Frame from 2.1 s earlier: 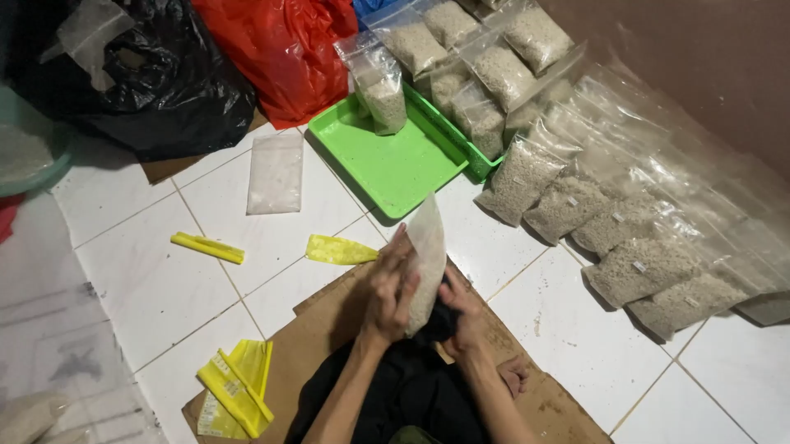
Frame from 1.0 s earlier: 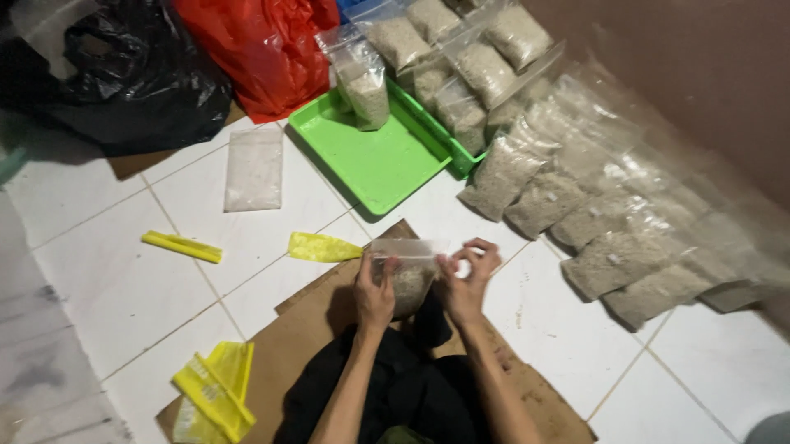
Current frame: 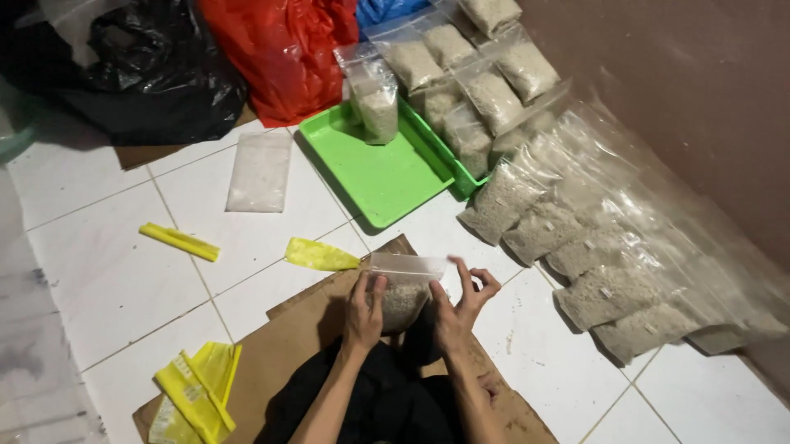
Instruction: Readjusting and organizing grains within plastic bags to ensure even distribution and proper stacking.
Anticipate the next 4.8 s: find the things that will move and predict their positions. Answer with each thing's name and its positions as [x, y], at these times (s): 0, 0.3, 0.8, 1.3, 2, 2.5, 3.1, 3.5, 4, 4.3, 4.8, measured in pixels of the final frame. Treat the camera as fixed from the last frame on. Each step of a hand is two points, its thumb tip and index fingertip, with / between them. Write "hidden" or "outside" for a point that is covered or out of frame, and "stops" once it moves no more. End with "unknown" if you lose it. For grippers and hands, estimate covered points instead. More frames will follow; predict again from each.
right hand: [428, 281]/[452, 260] [428, 282]/[449, 300] [432, 282]/[450, 305] [429, 281]/[448, 299] [426, 281]/[446, 280] [422, 274]/[444, 295] [387, 276]/[409, 255] [378, 275]/[410, 243] [386, 271]/[408, 292] [383, 273]/[407, 275] [435, 278]/[450, 293]

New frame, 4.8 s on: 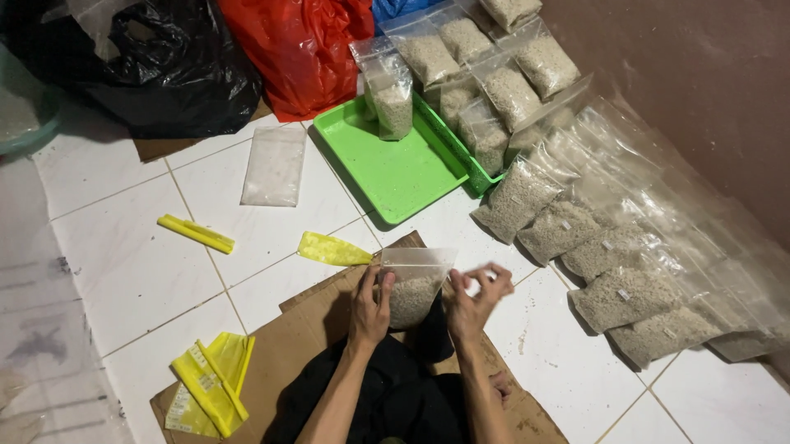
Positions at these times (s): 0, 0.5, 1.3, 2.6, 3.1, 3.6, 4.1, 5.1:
clear zip bag of grains: [413, 289] [412, 294] [413, 285] [375, 255] [379, 235] [376, 259] [390, 270] [400, 235]
black cloth: [433, 338] [433, 338] [433, 338] [428, 294] [391, 265] [383, 255] [412, 230] [409, 261]
left hand: [392, 276]/[393, 277] [397, 276]/[383, 270] [420, 300]/[402, 290] [399, 284]/[366, 252] [368, 287]/[386, 281] [357, 283]/[368, 267] [367, 281]/[380, 264] [393, 301]/[405, 269]
right hand: [446, 270]/[462, 285] [436, 271]/[447, 273] [434, 279]/[439, 268] [418, 314]/[441, 281] [388, 305]/[386, 267] [393, 278]/[388, 247] [413, 241]/[413, 218] [415, 296]/[408, 248]

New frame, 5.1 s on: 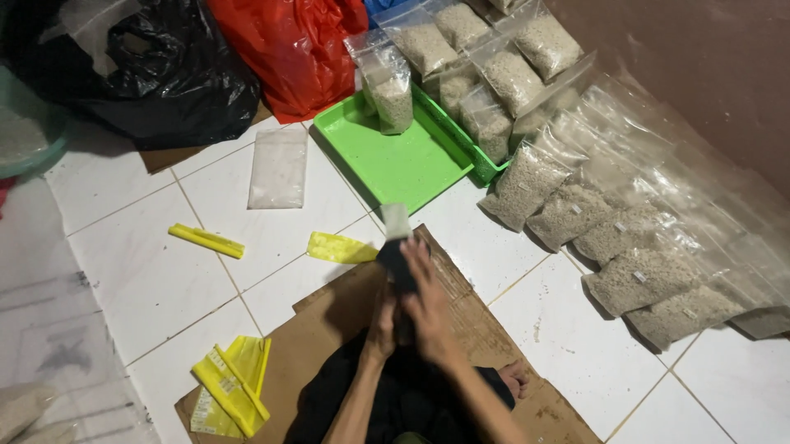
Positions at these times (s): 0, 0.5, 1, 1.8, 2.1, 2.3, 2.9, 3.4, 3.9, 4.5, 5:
clear zip bag of grains: [394, 234] [379, 237] [369, 253] [371, 242] [399, 295] [380, 274] [375, 256] [370, 263] [398, 288] [379, 282] [395, 285]
black cloth: [396, 263] [385, 274] [384, 292] [384, 273] [409, 247] [396, 273] [388, 287] [387, 281] [419, 246] [457, 319] [457, 319]
left hand: [391, 302]/[402, 268] [382, 307]/[388, 285] [368, 295]/[380, 272] [376, 290]/[387, 272] [414, 287]/[404, 254] [385, 284]/[391, 261] [371, 280]/[389, 257] [381, 277]/[387, 250] [414, 290]/[399, 252] [379, 283]/[372, 247] [378, 283]/[371, 259]
right hand: [409, 297]/[400, 247] [393, 308]/[384, 262] [400, 328]/[386, 281] [390, 301]/[381, 264] [408, 252]/[411, 231] [403, 296]/[401, 270] [388, 314]/[390, 280] [387, 294]/[390, 264] [424, 243]/[423, 230] [398, 287]/[400, 266] [396, 301]/[407, 285]

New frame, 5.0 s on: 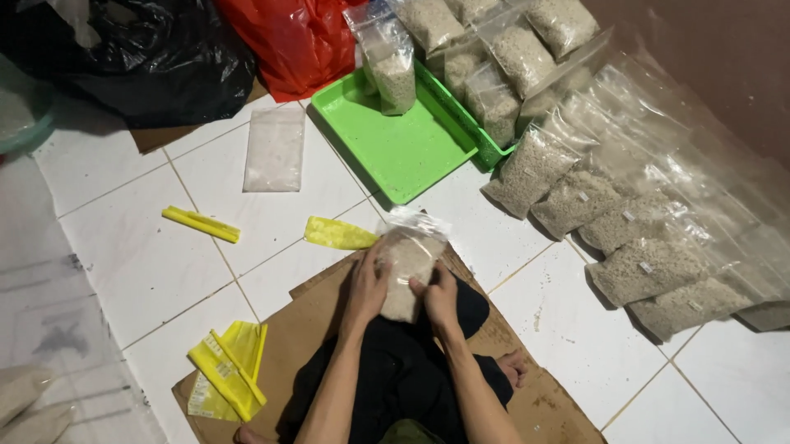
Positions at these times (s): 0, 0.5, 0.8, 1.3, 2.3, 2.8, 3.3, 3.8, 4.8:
clear zip bag of grains: [409, 265] [406, 261] [409, 260] [416, 237] stops
small yellow sticker sheet: [338, 234] [335, 232] [363, 220] [387, 248] [410, 241] [411, 236] [412, 236] [413, 234] [397, 250]
left hand: [390, 265]/[383, 241] [367, 250]/[369, 237] [365, 219]/[364, 218] [377, 219]/[379, 201] [379, 258]/[374, 236] [382, 262]/[379, 262] [381, 260]/[374, 244] [385, 262]/[375, 243] [386, 262]/[369, 251]
right hand: [407, 283]/[418, 267] [409, 273]/[424, 268] [412, 256]/[443, 234] [385, 250]/[392, 243] [394, 263]/[416, 230] [388, 263]/[412, 227] [393, 261]/[413, 227] [390, 264]/[411, 227] [390, 254]/[418, 228]

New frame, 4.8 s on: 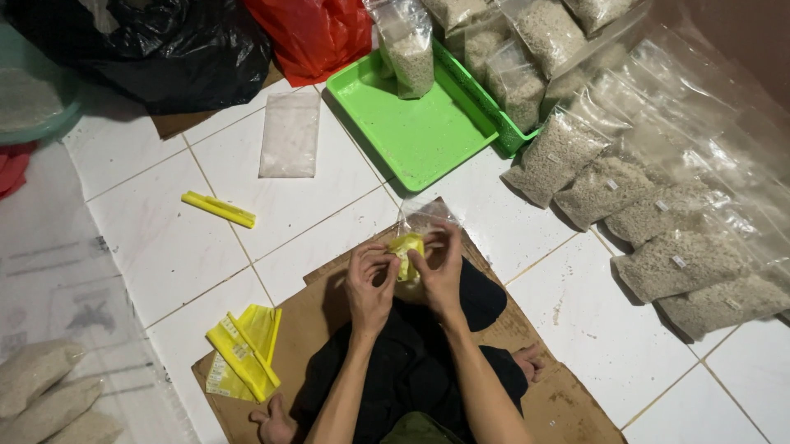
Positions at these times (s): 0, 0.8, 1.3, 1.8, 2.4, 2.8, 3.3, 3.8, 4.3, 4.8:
small yellow sticker sheet: [406, 253] [398, 247] [398, 248] [398, 248] [396, 247] [397, 248] [399, 250] [405, 255] [374, 249] [367, 249]
left hand: [399, 257]/[382, 245] [398, 262]/[391, 255] [398, 264]/[393, 257] [399, 264]/[393, 258] [399, 265]/[393, 259] [399, 265]/[395, 259] [396, 266]/[393, 259] [392, 261]/[387, 255] [359, 260]/[352, 252] [356, 260]/[346, 251]
right hand: [404, 249]/[433, 222] [406, 263]/[404, 263] [407, 264]/[404, 263] [408, 263]/[403, 261] [406, 264]/[404, 262] [405, 263]/[403, 264] [412, 261]/[407, 263] [417, 263]/[417, 260] [436, 259]/[440, 255] [432, 265]/[435, 262]

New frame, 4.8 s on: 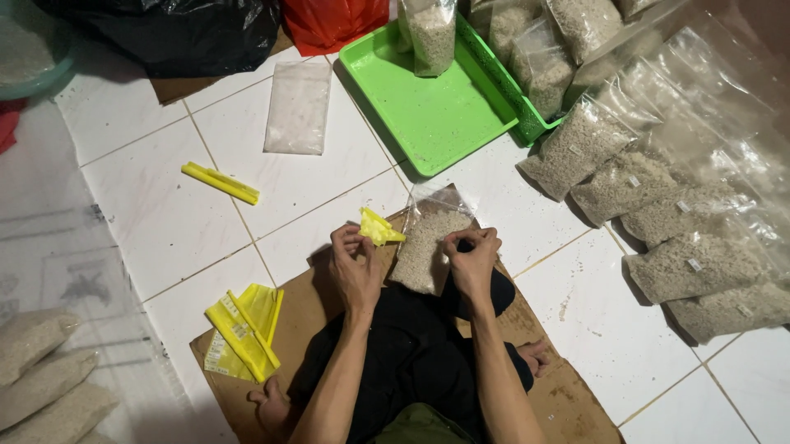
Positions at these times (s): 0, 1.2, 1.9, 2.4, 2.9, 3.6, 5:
clear zip bag of grains: [427, 243] [427, 243] [427, 243] [431, 240] [423, 240] [424, 238] [681, 225]
small yellow sticker sheet: [379, 228] [382, 229] [378, 230] [372, 240] [361, 228] stops
left hand: [367, 239]/[357, 229] [369, 239]/[360, 231] [363, 237]/[355, 230] [346, 249]/[356, 240] [409, 245]/[400, 222] [414, 239]/[396, 216] [436, 254]/[435, 243]
right hand: [444, 247]/[448, 244] [441, 246]/[444, 247] [441, 257]/[431, 251] [438, 235]/[470, 231] [420, 237]/[446, 218] [418, 244]/[436, 214] [698, 230]/[742, 236]

